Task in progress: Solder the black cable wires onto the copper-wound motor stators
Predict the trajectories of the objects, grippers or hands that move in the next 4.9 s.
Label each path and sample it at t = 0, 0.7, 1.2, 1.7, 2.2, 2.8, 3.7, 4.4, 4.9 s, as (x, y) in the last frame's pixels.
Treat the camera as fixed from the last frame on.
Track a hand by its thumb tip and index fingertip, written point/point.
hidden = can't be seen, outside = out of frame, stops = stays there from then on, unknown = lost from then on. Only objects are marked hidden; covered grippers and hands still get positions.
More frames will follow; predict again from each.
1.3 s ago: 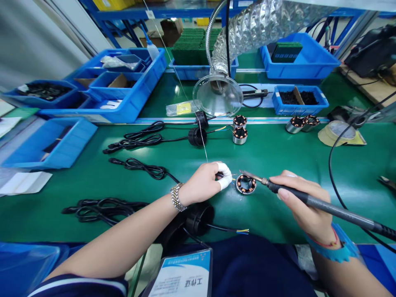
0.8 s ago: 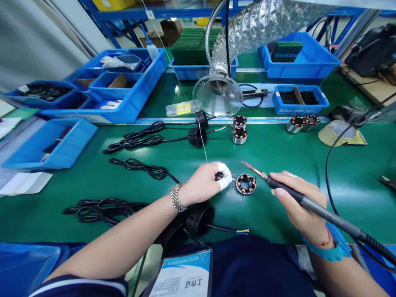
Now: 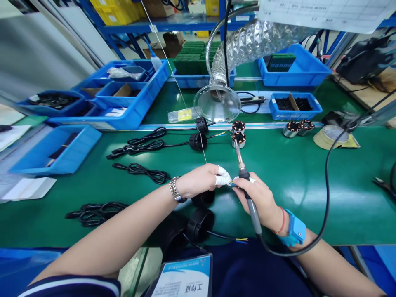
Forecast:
soldering iron: (249, 194) (261, 194) (260, 193) (255, 199) (253, 189) (281, 200) (295, 214) stops
thin solder wire: (204, 150) (211, 152) (211, 153) (207, 152) (211, 150) (210, 152) stops
right hand: (240, 191)/(233, 183) (238, 192)/(243, 174) (240, 191)/(244, 177) (244, 194)/(237, 185) (238, 187)/(239, 168) (259, 191)/(256, 179) (271, 207)/(262, 197) (269, 206)/(260, 196) (277, 206)/(268, 195)

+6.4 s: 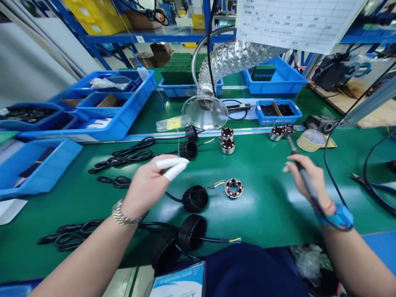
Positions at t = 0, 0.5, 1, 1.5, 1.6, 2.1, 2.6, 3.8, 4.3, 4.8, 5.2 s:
soldering iron: (303, 171) (250, 201) (262, 180) (263, 181) (261, 190) (245, 200) (242, 186) (243, 187) (245, 194) (247, 192) (248, 191)
copper-wound motor stator: (234, 188) (233, 189) (247, 207) (246, 208) (242, 202) (238, 195) stops
black cable with round cap: (162, 192) (162, 192) (131, 188) (120, 187) (123, 187) (141, 195) (144, 193) stops
thin solder wire: (179, 147) (161, 152) (182, 153) (172, 151) (173, 150) (185, 157) (190, 161) (193, 160) (196, 158) stops
left hand: (187, 169)/(188, 167) (190, 177)/(197, 170) (208, 186)/(206, 192) (205, 189)/(197, 195) (206, 189)/(205, 190) (215, 189)/(212, 196) (224, 191)/(225, 193) (224, 191)/(225, 195) (214, 195)/(215, 195) (220, 190)/(219, 194) (227, 192)/(226, 195)
right hand: (290, 169)/(290, 160) (240, 200)/(235, 191) (243, 187)/(242, 180) (241, 186)/(242, 179) (241, 194)/(240, 184) (237, 200)/(233, 194) (235, 191)/(231, 179) (232, 187)/(231, 176) (235, 197)/(231, 186) (238, 192)/(235, 183) (237, 195)/(236, 182)

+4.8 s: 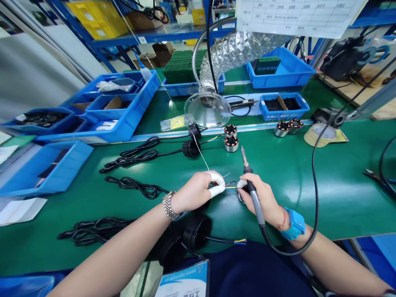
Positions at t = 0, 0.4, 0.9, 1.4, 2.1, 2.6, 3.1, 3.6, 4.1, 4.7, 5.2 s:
soldering iron: (252, 190) (253, 189) (255, 189) (256, 190) (250, 201) (256, 197) (255, 194) (257, 193) (255, 194) (260, 197) (250, 157)
copper-wound motor stator: (243, 195) (243, 194) (245, 195) (245, 195) (244, 196) (248, 192) (247, 192) (248, 192) (247, 193) (246, 186) (231, 159)
black cable with round cap: (151, 191) (152, 191) (153, 190) (151, 190) (149, 191) (153, 191) (153, 190) (153, 191) (152, 191) (149, 192) (143, 168)
thin solder wire: (202, 155) (201, 156) (204, 157) (203, 157) (199, 160) (203, 161) (207, 160) (207, 161) (207, 162) (97, 170) (93, 156)
left hand: (225, 188)/(224, 192) (232, 190)/(230, 193) (230, 190)/(228, 196) (230, 190)/(230, 194) (223, 189)/(229, 190) (229, 194)/(233, 194) (233, 193)/(234, 195) (232, 194)/(236, 194) (233, 196)/(240, 192) (130, 191)/(136, 181) (124, 172)/(122, 167)
right hand: (243, 190)/(240, 180) (242, 192)/(241, 180) (239, 191)/(240, 178) (241, 191)/(242, 178) (241, 199)/(238, 191) (245, 195)/(243, 187) (241, 195)/(242, 182) (242, 195)/(243, 183) (243, 192)/(243, 182) (251, 197)/(245, 188) (245, 159)/(243, 148)

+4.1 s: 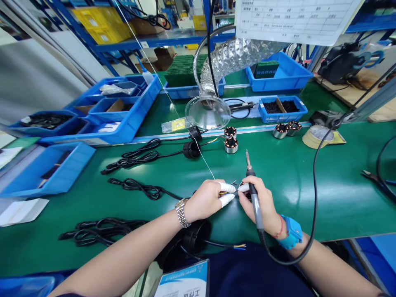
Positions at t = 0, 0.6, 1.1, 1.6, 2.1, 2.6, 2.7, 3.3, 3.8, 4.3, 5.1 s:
soldering iron: (254, 194) (259, 197) (249, 158) (281, 137) (268, 202) (263, 201) (263, 201) (264, 201) (264, 200) (265, 199) (268, 195)
copper-wound motor stator: (246, 194) (245, 187) (230, 161) stops
copper-wound motor stator: (280, 130) (280, 130) (280, 130) (278, 136) (250, 197) (251, 199) (252, 200) (252, 199) (252, 198) (252, 199) (251, 195)
black cable with round cap: (153, 191) (150, 194) (144, 169) stops
thin solder wire: (207, 163) (99, 171) (96, 158) (140, 160) (196, 164) (210, 156) (211, 156) (210, 158) (205, 171) (208, 169) (135, 200)
left hand: (233, 197)/(239, 193) (131, 192)/(137, 182) (125, 174)/(124, 169) (108, 187)/(122, 181) (224, 191)/(223, 194) (250, 182)/(238, 190) (248, 183)/(239, 190) (242, 193)/(232, 199) (248, 199)/(237, 209) (231, 205)/(229, 205) (168, 263)/(166, 232)
right hand: (242, 193)/(242, 183) (250, 198)/(244, 189) (245, 161)/(242, 149) (277, 141)/(276, 130) (255, 208)/(254, 195) (253, 210)/(253, 191) (253, 210)/(253, 191) (253, 210)/(253, 192) (252, 209)/(254, 191) (251, 207)/(254, 187) (251, 207)/(256, 186)

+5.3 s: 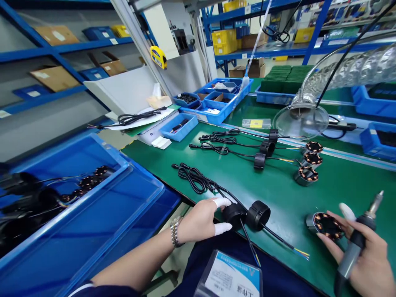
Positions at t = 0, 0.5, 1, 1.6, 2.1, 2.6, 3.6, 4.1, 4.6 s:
soldering iron: (357, 242) (357, 241) (355, 240) (353, 240) (354, 239) (349, 250) (357, 254) (363, 266) (356, 248)
copper-wound motor stator: (325, 225) (325, 225) (325, 226) (326, 227) (328, 226) (335, 231) (332, 227) (335, 228) (336, 234)
black cable with round cap: (205, 181) (205, 180) (213, 176) (227, 176) (228, 173) (230, 172) (234, 174) stops
thin solder wire: (220, 163) (210, 155) (241, 164) (290, 178) (288, 171) (290, 174) (297, 181) (306, 186) (292, 178)
left hand: (231, 227)/(232, 207) (207, 185)/(214, 179) (247, 183)/(248, 182) (281, 223)/(270, 222) (281, 218)/(278, 214) (283, 218)/(281, 221) (305, 234)/(307, 235) (305, 221)/(301, 226) (307, 227)/(305, 229)

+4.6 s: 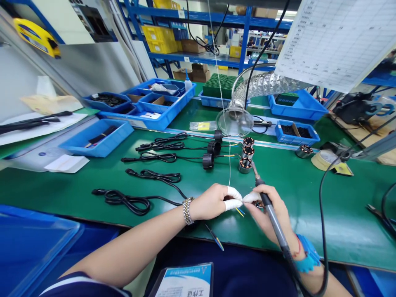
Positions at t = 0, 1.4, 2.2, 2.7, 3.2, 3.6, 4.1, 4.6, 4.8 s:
soldering iron: (269, 206) (267, 201) (294, 209) (299, 206) (295, 204) (295, 202) (298, 203) (300, 204) (297, 208)
black cable with round cap: (174, 177) (184, 179) stops
left hand: (242, 205)/(243, 207) (237, 191)/(234, 195) (236, 196)/(234, 198) stops
right hand: (248, 205)/(253, 193) (254, 199)/(255, 192) (274, 204)/(269, 193) (275, 202)/(271, 200) (272, 200)/(268, 198) (272, 199)/(269, 197) (274, 198)/(270, 197) (278, 198)/(274, 193) (275, 199)/(273, 190)

